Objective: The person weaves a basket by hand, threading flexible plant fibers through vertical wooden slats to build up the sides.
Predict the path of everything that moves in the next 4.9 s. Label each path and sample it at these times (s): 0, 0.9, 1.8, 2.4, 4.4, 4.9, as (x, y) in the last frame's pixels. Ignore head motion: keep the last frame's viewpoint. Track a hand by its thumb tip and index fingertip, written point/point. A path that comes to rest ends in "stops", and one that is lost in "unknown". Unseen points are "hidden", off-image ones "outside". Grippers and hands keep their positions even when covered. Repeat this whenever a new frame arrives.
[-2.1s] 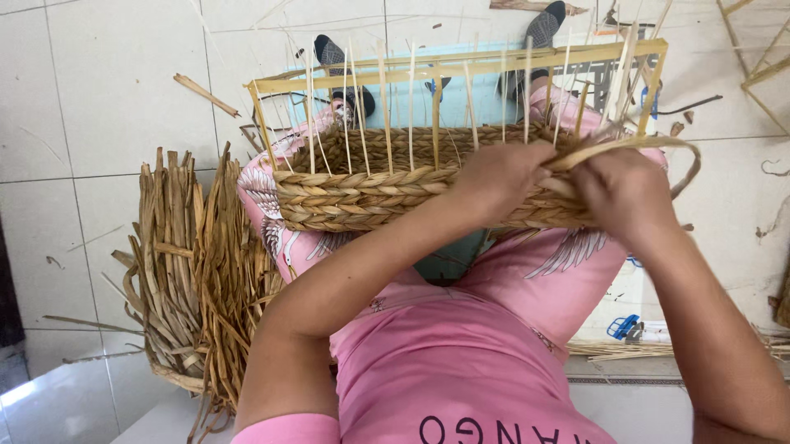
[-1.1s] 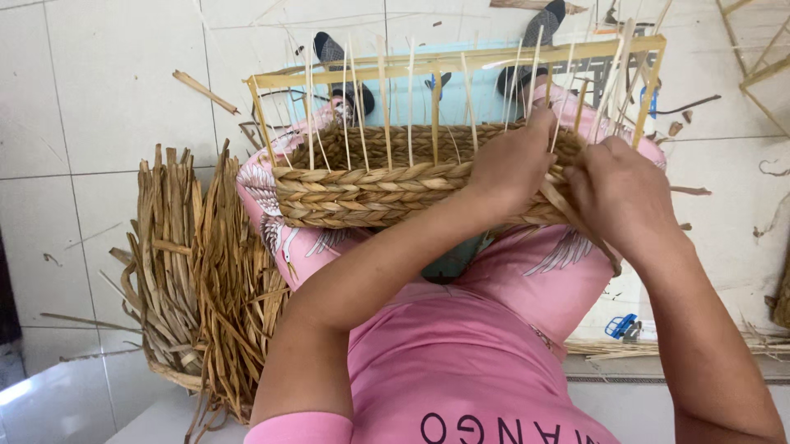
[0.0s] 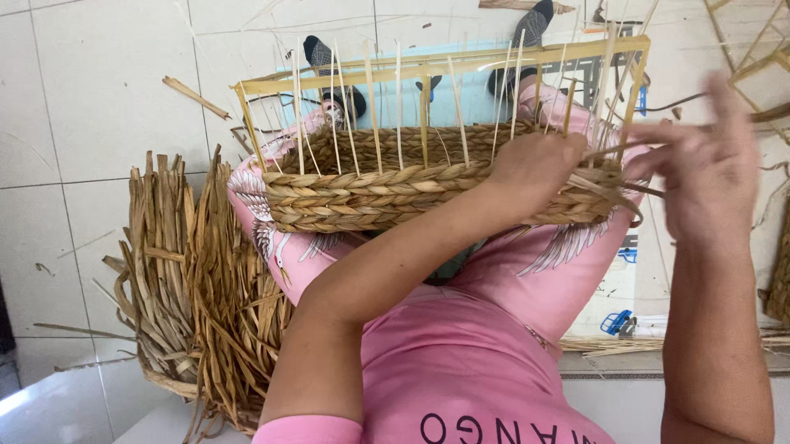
rectangular woven basket with upright slats: (438, 154) (439, 153) (440, 156) (437, 154) (460, 140) (460, 140)
left hand: (567, 160)/(567, 155) (589, 165)/(589, 155) (597, 157)/(599, 153) (597, 145)/(602, 139) (278, 239)/(275, 237) (280, 228)/(273, 228)
right hand: (663, 144)/(691, 87) (636, 181)/(652, 179) (659, 169)/(629, 178) (621, 192)/(630, 154) unknown

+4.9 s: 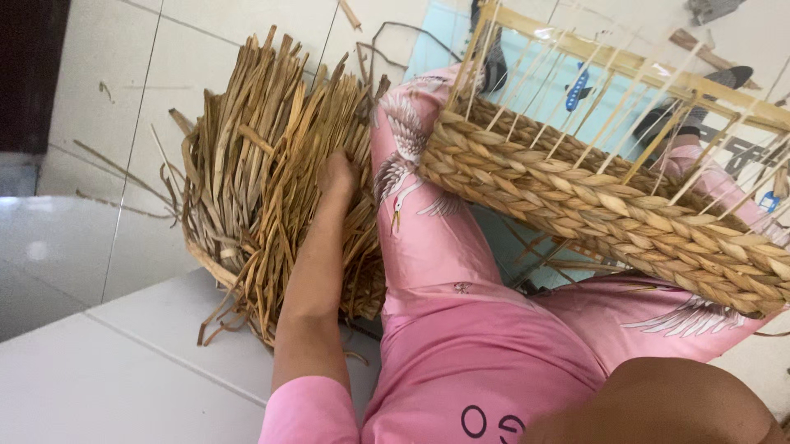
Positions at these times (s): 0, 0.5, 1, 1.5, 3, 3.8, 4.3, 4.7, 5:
rectangular woven basket with upright slats: (611, 160) (611, 160) (611, 160) (566, 161) (560, 157) (694, 186) (625, 188) (647, 183) (656, 183)
long dried fiber strand: hidden (563, 137) outside outside outside outside (610, 294) (633, 287) (631, 297)
left hand: (361, 166)/(353, 163) (486, 163)/(493, 145) (630, 185)/(647, 158) outside/(787, 238) outside (769, 176)/outside (535, 188)/(541, 183) (551, 192)/(558, 180) (554, 191)/(558, 182)
right hand: (600, 213)/(587, 219) (597, 155)/(593, 129) outside outside outside outside (740, 256)/outside (644, 228)/(640, 209) (567, 194)/(568, 180)

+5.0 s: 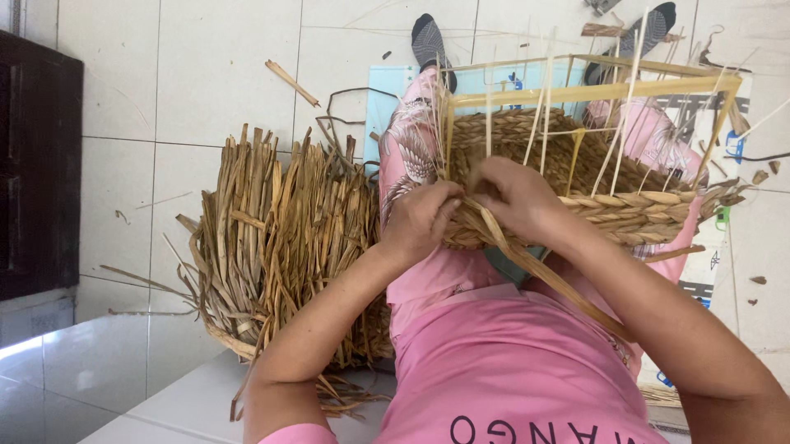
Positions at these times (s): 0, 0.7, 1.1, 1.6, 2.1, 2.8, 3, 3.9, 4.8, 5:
rectangular woven basket with upright slats: (570, 163) (569, 159) (569, 162) (571, 160) (568, 161) (567, 157) (568, 159) (558, 162) (556, 163) (550, 163)
long dried fiber strand: (549, 277) (539, 274) (537, 282) (537, 295) (523, 211) (608, 142) (609, 165) (543, 217) hidden hidden
left hand: (457, 200)/(458, 191) (463, 196)/(463, 190) (462, 197)/(464, 192) (466, 199)/(463, 192) (487, 219)/(484, 196) (478, 196)/(475, 194) (481, 203)/(477, 195) (470, 198)/(466, 195) (484, 211)/(485, 200) (481, 205)/(493, 192)
right hand: (473, 198)/(472, 186) (566, 172)/(574, 146) (478, 206)/(475, 200) (481, 214)/(485, 207) (519, 224)/(530, 217) (500, 259)/(497, 245) (506, 245)/(494, 234) (527, 223)/(532, 216) (500, 213)/(497, 181) (512, 265)/(498, 212)

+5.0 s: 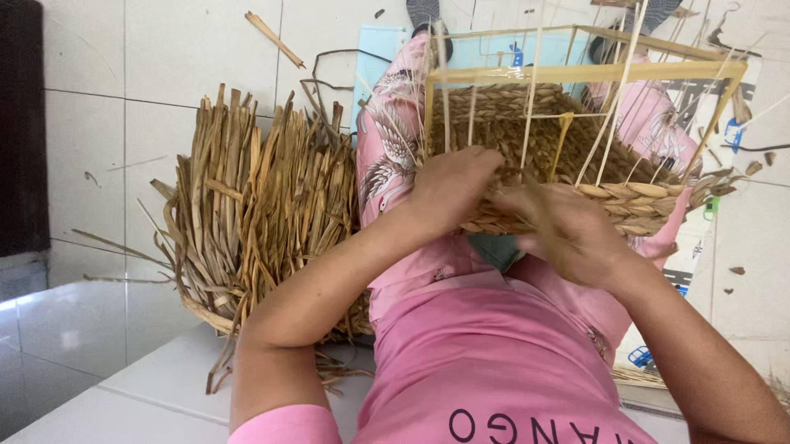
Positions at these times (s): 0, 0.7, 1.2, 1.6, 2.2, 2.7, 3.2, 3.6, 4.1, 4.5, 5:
left hand: (483, 187)/(496, 174) (493, 173)/(485, 174) (513, 198)/(511, 187) (514, 192)/(514, 184) (520, 177)/(513, 175) (532, 192)/(540, 186) (531, 183)/(537, 178) (524, 168)/(530, 156) (532, 172)/(536, 158) (338, 152)/(335, 142) (335, 224)/(326, 218)
right hand: (513, 249)/(502, 194) (540, 201)/(549, 193) (569, 185)/(579, 183) (537, 181)/(522, 164) (561, 197)/(570, 185) (563, 200)/(579, 191) (571, 175)/(565, 177) (554, 143)/(562, 129) (582, 207)/(579, 198) (630, 180)/(646, 179) (713, 174)/(718, 158)

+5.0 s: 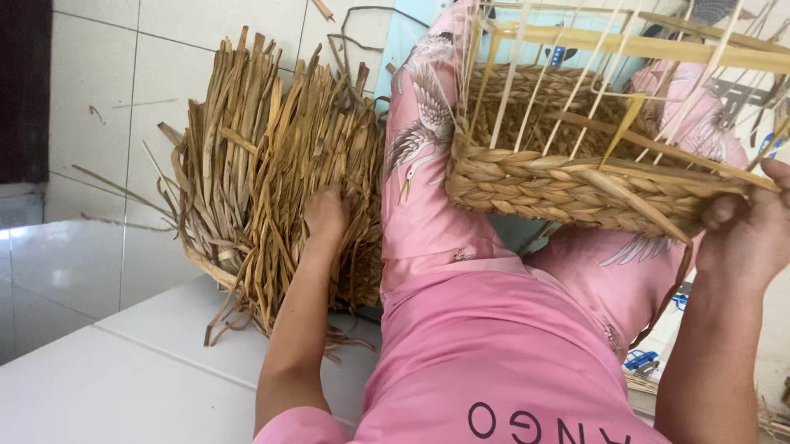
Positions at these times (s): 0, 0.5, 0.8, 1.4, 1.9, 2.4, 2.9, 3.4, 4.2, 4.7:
rectangular woven basket with upright slats: (599, 133) (599, 133) (599, 133) (599, 133) (599, 133) (570, 128) (564, 130) (579, 131) stops
flat tan fiber strand: hidden hidden hidden (317, 137) (679, 244) (749, 236) (647, 205) (610, 212) (555, 239) (592, 227)
left hand: (346, 198)/(338, 191) (325, 170)/(327, 170) (332, 181)/(319, 166) (319, 157)/(318, 152) (611, 233)/(618, 227) (557, 176)/(578, 153) (555, 183)/(554, 178) (591, 213)/(599, 206) (538, 239)/(538, 236) (346, 148)/(341, 96)
right hand: (749, 190)/(759, 173) outside/(770, 212) (789, 235)/(768, 239) (769, 230)/(756, 231) (693, 241)/(676, 211) (765, 226)/(738, 222) (656, 226)/(648, 223) (599, 231)/(604, 211) (562, 251)/(569, 243) (621, 248)/(625, 232)

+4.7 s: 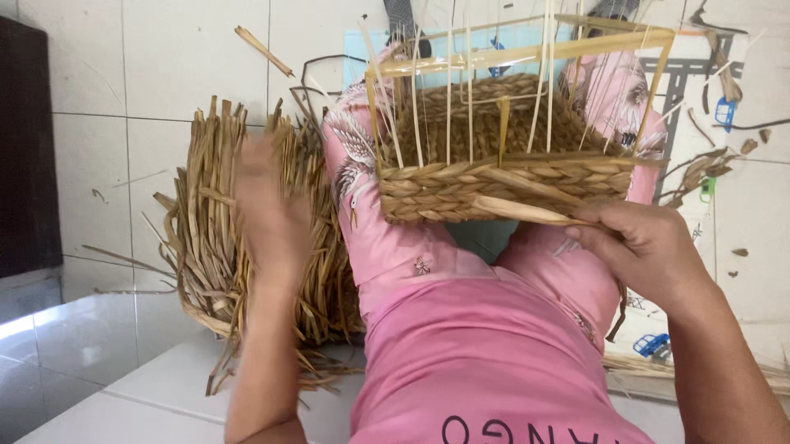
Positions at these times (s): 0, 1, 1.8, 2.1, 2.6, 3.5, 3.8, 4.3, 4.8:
flat tan fiber strand: (543, 216) (563, 154) (564, 159) (575, 160) (564, 163) (608, 149) (617, 154) (664, 169) (580, 184)
left hand: (295, 182)/(277, 137) (479, 143)/(481, 138) (479, 160)/(477, 155) (490, 161)/(500, 146) (519, 181)/(523, 163) (530, 167)/(524, 156) (520, 167)/(517, 160) (517, 170)/(517, 165) (515, 162)/(508, 162)
right hand: (574, 232)/(575, 216) (509, 149)/(523, 141) (527, 163)/(535, 139) (540, 184)/(547, 168) (567, 179)/(578, 167) (622, 185)/(634, 169) (543, 163)/(536, 154) (583, 179)/(578, 163) (572, 184)/(577, 179)

